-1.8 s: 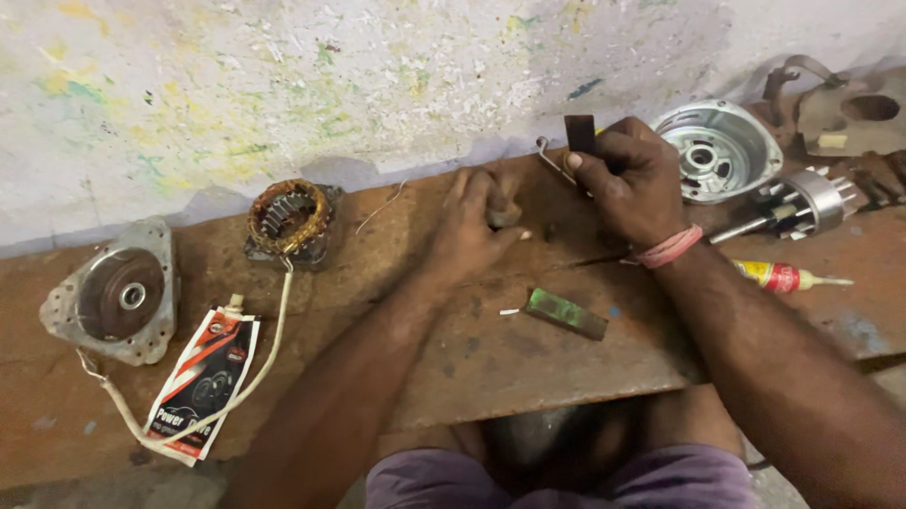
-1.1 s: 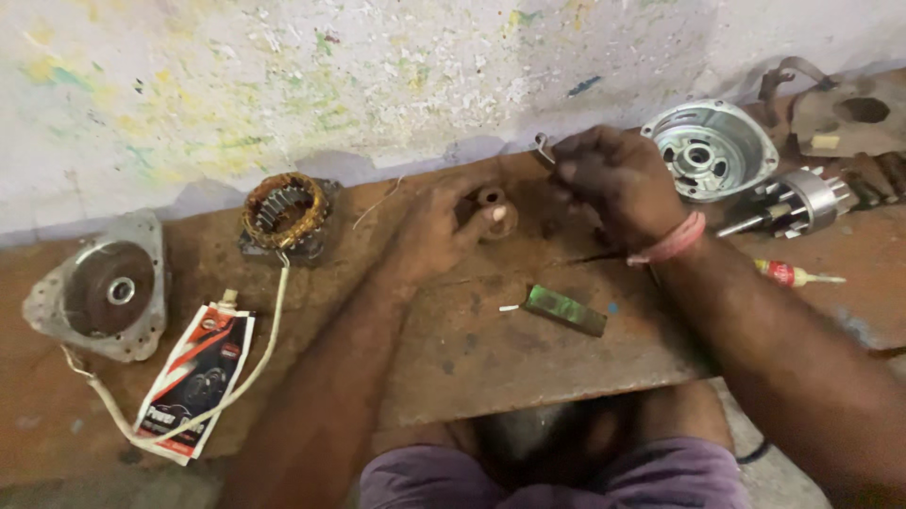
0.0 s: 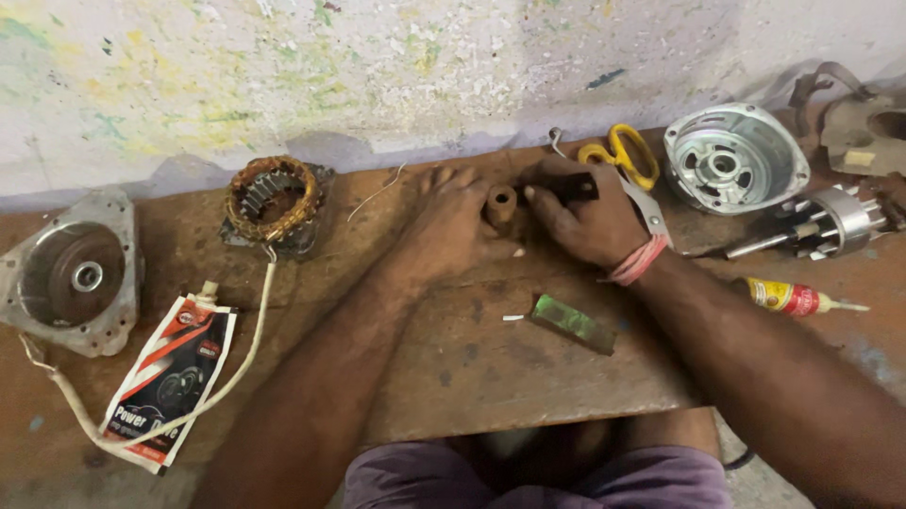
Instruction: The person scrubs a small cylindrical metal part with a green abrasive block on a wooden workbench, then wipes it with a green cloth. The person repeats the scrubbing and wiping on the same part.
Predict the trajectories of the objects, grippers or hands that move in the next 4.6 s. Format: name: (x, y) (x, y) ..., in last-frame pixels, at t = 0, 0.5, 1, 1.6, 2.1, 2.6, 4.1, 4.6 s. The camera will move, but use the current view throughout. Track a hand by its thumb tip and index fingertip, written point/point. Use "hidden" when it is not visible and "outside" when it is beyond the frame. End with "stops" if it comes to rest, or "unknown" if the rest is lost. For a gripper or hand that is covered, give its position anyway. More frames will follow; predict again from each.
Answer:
flat blade with black handle: (558, 187) (551, 202) (562, 215) (564, 210) (557, 201) (565, 199) (566, 206) (559, 208)
right hand: (529, 193)/(521, 182) (540, 209)/(528, 192) (544, 212)/(536, 196) (543, 216)/(533, 199) (545, 209)/(533, 194) (551, 205)/(544, 200) (547, 203)/(535, 199) (541, 210)/(536, 205)

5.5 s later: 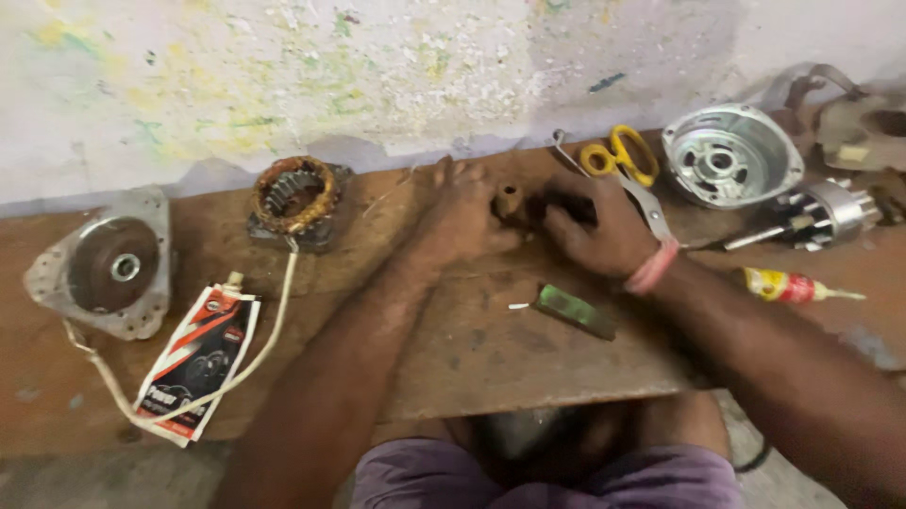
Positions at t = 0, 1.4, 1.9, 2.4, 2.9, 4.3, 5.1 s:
rusty flanged cylindrical metal part: (508, 202) (522, 204) (469, 163) (499, 197) stops
flat blade with black handle: (565, 206) (609, 159) (600, 161) (587, 172) (588, 175) (555, 204) (551, 190)
left hand: (517, 242)/(505, 180) (485, 214)/(530, 172) (506, 181)/(494, 165) (509, 180)/(499, 172) (530, 204)/(478, 166) (515, 238)/(482, 172) (512, 229)/(477, 177)
right hand: (548, 214)/(537, 205) (597, 156)/(583, 140) (579, 150)/(564, 136) (564, 164)/(555, 149) (567, 165)/(558, 165) (535, 198)/(534, 189) (539, 197)/(538, 190)

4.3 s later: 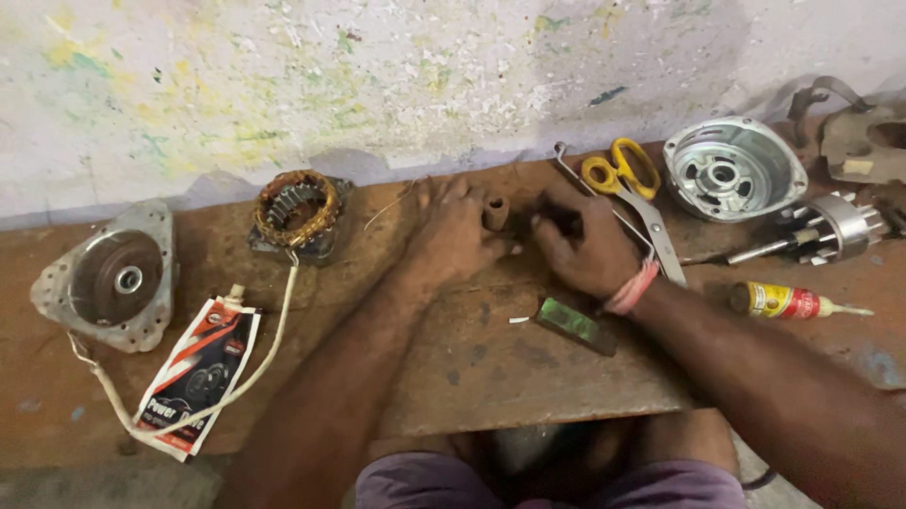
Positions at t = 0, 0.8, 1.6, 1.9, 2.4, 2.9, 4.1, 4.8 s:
flat blade with black handle: (555, 219) (550, 205) (568, 202) (553, 208) (550, 204) (550, 218) (555, 209) (587, 191)
right hand: (535, 213)/(533, 204) (538, 213)/(537, 206) (552, 198)/(550, 191) (535, 205)/(538, 201) (537, 212)/(536, 200) (536, 216)/(533, 205) (542, 215)/(543, 206) (565, 190)/(561, 183)

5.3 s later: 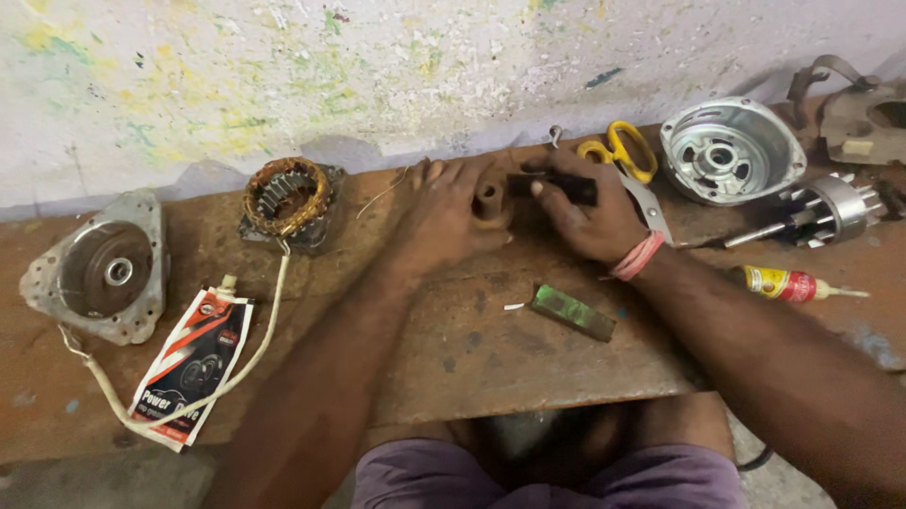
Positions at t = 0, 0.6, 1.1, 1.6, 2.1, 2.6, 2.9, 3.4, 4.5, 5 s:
rusty flanged cylindrical metal part: (490, 204) (492, 207) (494, 202) (473, 180) (485, 207) (427, 176) (430, 207) (408, 208) stops
flat blade with black handle: (552, 187) (543, 197) (547, 198) (613, 179) (601, 197) (626, 211) stops
green cloth: hidden (823, 223) (823, 223) (823, 223) (823, 223) (825, 209) (842, 204) outside (678, 232) (686, 249)
left hand: (509, 247)/(490, 154) (505, 249)/(476, 180) (506, 241)/(480, 180) (495, 213)/(472, 151) (470, 224)/(490, 170) (439, 203)/(413, 199) (454, 235)/(414, 147) (568, 242)/(577, 214) (509, 142)/(567, 122) (417, 119)/(435, 103)
right hand: (537, 189)/(528, 170) (532, 188)/(529, 181) (534, 196)/(533, 188) (601, 152)/(593, 133) (602, 175)/(589, 131) (788, 196)/(826, 166) (859, 155)/(895, 127) (757, 124)/(779, 59) (518, 224)/(500, 187) (527, 278)/(482, 255)

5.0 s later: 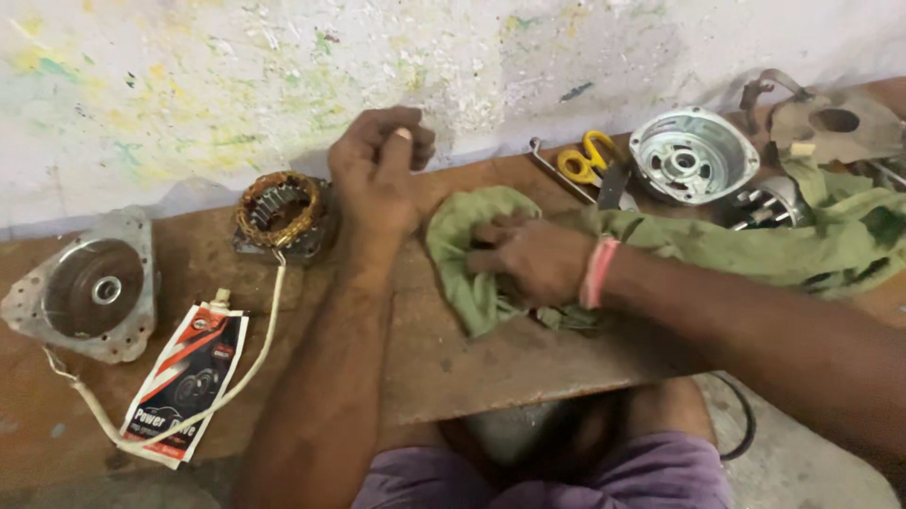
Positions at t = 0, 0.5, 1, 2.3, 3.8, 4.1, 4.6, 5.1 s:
green cloth: (651, 240) (606, 228) (583, 227) (621, 221) (768, 160) (822, 202) (787, 239) (806, 194)
green rectangular block: hidden (567, 297) (427, 225) (379, 195) (512, 260) (533, 261) (525, 272) (525, 272)
left hand: (403, 130)/(419, 115) (534, 323)/(563, 287) (452, 244)/(451, 235) (405, 195)/(402, 196) (494, 266)/(507, 238) (513, 269)/(535, 240) (434, 202)/(362, 139) (432, 216)/(381, 147)
right hand: (509, 278)/(467, 257) (554, 129)/(536, 102) (514, 193)/(489, 164) (491, 253)/(451, 225) (810, 83)/(815, 58) (772, 99)/(774, 71) (684, 148)/(680, 122) (516, 254)/(546, 235)

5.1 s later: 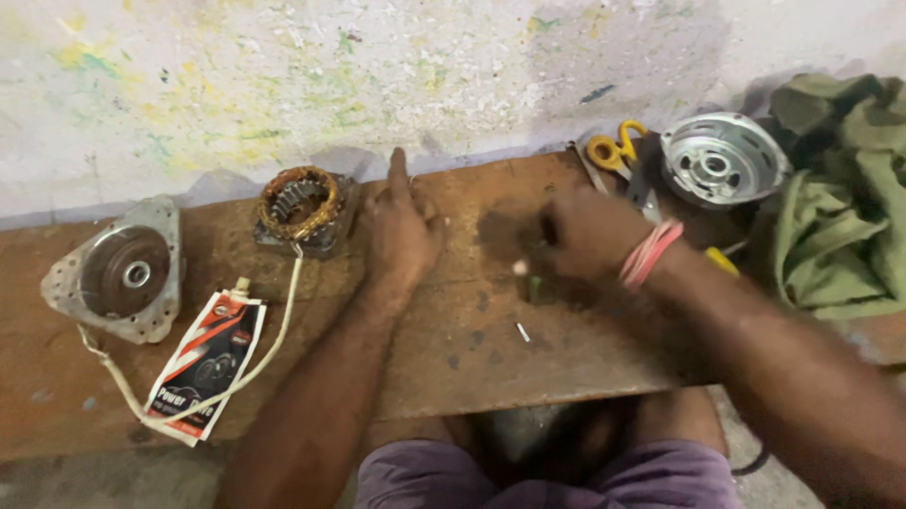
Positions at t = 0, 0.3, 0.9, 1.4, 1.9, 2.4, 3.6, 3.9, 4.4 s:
rusty flanged cylindrical metal part: (423, 212) (484, 212) (490, 212) (489, 213) (489, 213) (487, 208) stops
flat blade with black handle: (643, 170) (643, 170) (645, 146) (577, 141) (541, 173) (547, 157) (533, 190) (538, 197) (544, 197)
left hand: (445, 218)/(397, 149) (493, 227)/(476, 144) (495, 202)/(464, 142) (478, 174)/(447, 122) (490, 191)/(493, 180) (497, 234)/(480, 156) (501, 238)/(473, 178) stops
right hand: (528, 257)/(558, 239) (530, 263)/(537, 245) (629, 184)/(643, 173) (623, 158)/(617, 147) (537, 202)/(527, 164) (537, 150)/(531, 150) (525, 196)/(522, 185) (528, 202)/(531, 192) (529, 202)/(525, 194)

